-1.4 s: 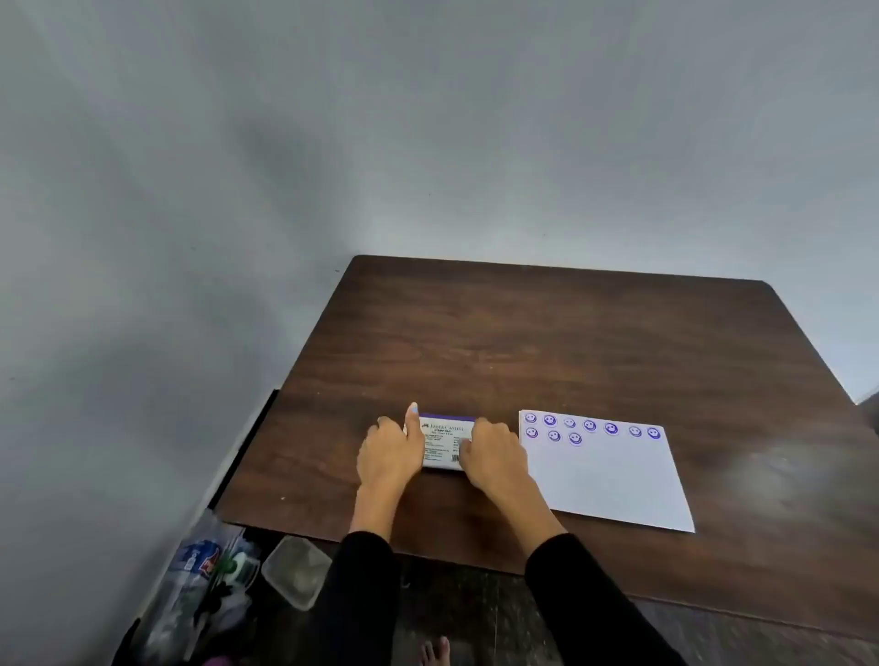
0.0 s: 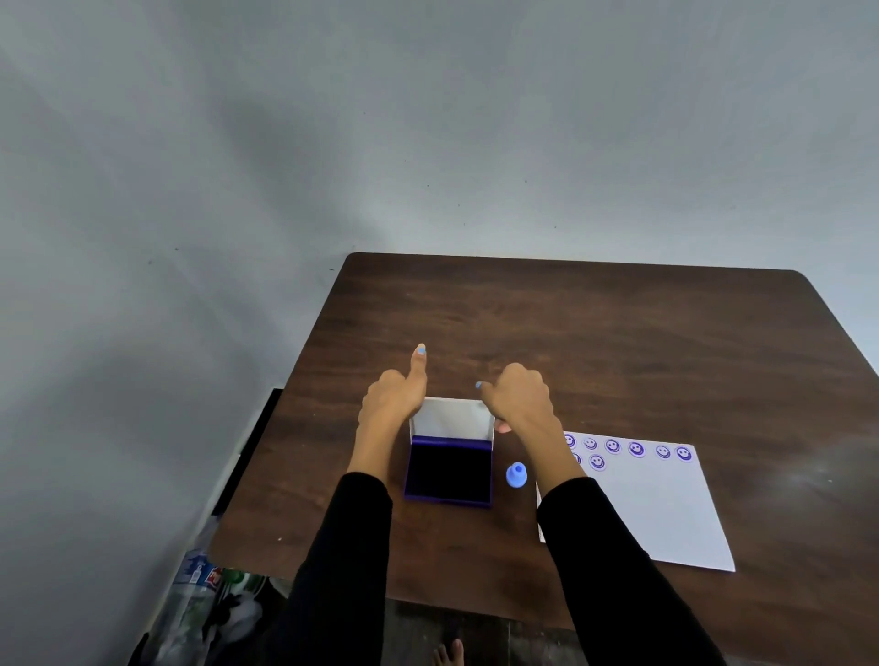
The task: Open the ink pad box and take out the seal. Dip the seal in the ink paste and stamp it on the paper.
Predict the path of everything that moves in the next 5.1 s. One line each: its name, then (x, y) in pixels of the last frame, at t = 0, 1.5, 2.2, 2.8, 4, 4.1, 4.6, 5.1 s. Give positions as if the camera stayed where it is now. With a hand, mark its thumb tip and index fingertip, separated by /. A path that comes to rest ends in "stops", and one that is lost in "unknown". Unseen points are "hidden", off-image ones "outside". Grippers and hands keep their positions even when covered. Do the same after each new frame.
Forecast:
small blue seal stamp: (516, 472) (518, 479) (524, 464) (528, 457) (532, 423) (522, 423) (468, 445) (451, 466)
left hand: (419, 349)/(403, 389) (490, 478)/(491, 440) (526, 470)/(508, 453) (528, 464)/(514, 446) (503, 509)/(399, 450) (503, 510)/(398, 450) (497, 508)/(404, 460) (468, 495)/(404, 461)
right hand: (483, 382)/(497, 393) (515, 483)/(516, 467) (526, 450)/(529, 444) (522, 451)/(533, 448) (535, 412)/(522, 412) (527, 413)/(514, 415) (474, 445)/(473, 427) (448, 467)/(452, 445)

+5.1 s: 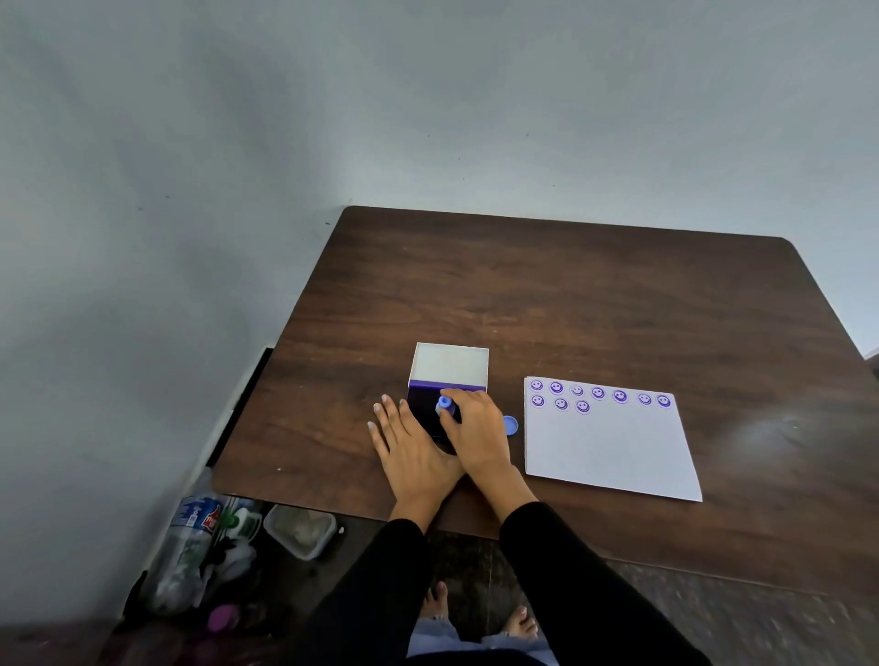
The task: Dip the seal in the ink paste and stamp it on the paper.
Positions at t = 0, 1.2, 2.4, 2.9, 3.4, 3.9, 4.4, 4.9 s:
small blue seal stamp: (445, 405) (471, 379) (621, 400) (613, 406) (610, 408) (604, 410) (606, 409) (626, 403)
left hand: (461, 432)/(400, 402) (486, 447)/(422, 383) (549, 459)/(551, 420) (539, 440)/(534, 393) (538, 440)/(525, 392) stops
right hand: (442, 407)/(446, 387) (467, 380)/(474, 365) (624, 396)/(635, 390) (612, 405)/(623, 397) (608, 408)/(622, 399) (603, 411)/(615, 400) (601, 410)/(616, 400) (622, 397)/(632, 398)

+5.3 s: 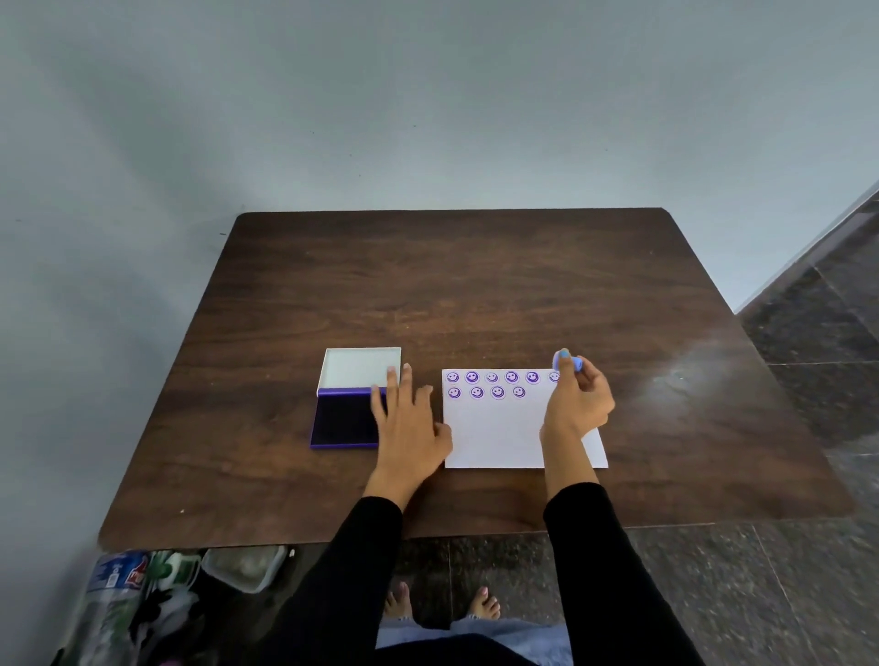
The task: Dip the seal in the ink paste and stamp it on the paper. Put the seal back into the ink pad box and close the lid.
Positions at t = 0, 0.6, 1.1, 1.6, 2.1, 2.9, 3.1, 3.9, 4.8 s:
small blue seal stamp: (567, 361) (554, 347) (414, 355) (409, 369) (409, 376) (421, 403) stops
round blue stamp cap: (409, 422) (410, 422) (403, 385) (399, 377) (402, 379) (422, 410) stops
left hand: (438, 419)/(430, 382) (417, 426)/(411, 412) (407, 384)/(390, 366) (403, 384)/(387, 366) (404, 385)/(390, 368) (337, 351)/(325, 356) (330, 342)/(306, 356) (281, 336)/(304, 374) (305, 382)/(320, 422)
right hand: (566, 354)/(573, 358) (556, 339)/(559, 344) (409, 355)/(412, 350) (406, 367)/(404, 364) (405, 375)/(401, 371) (402, 397)/(409, 373) (393, 357)/(407, 355) (389, 347)/(391, 368) (396, 421)/(402, 409)

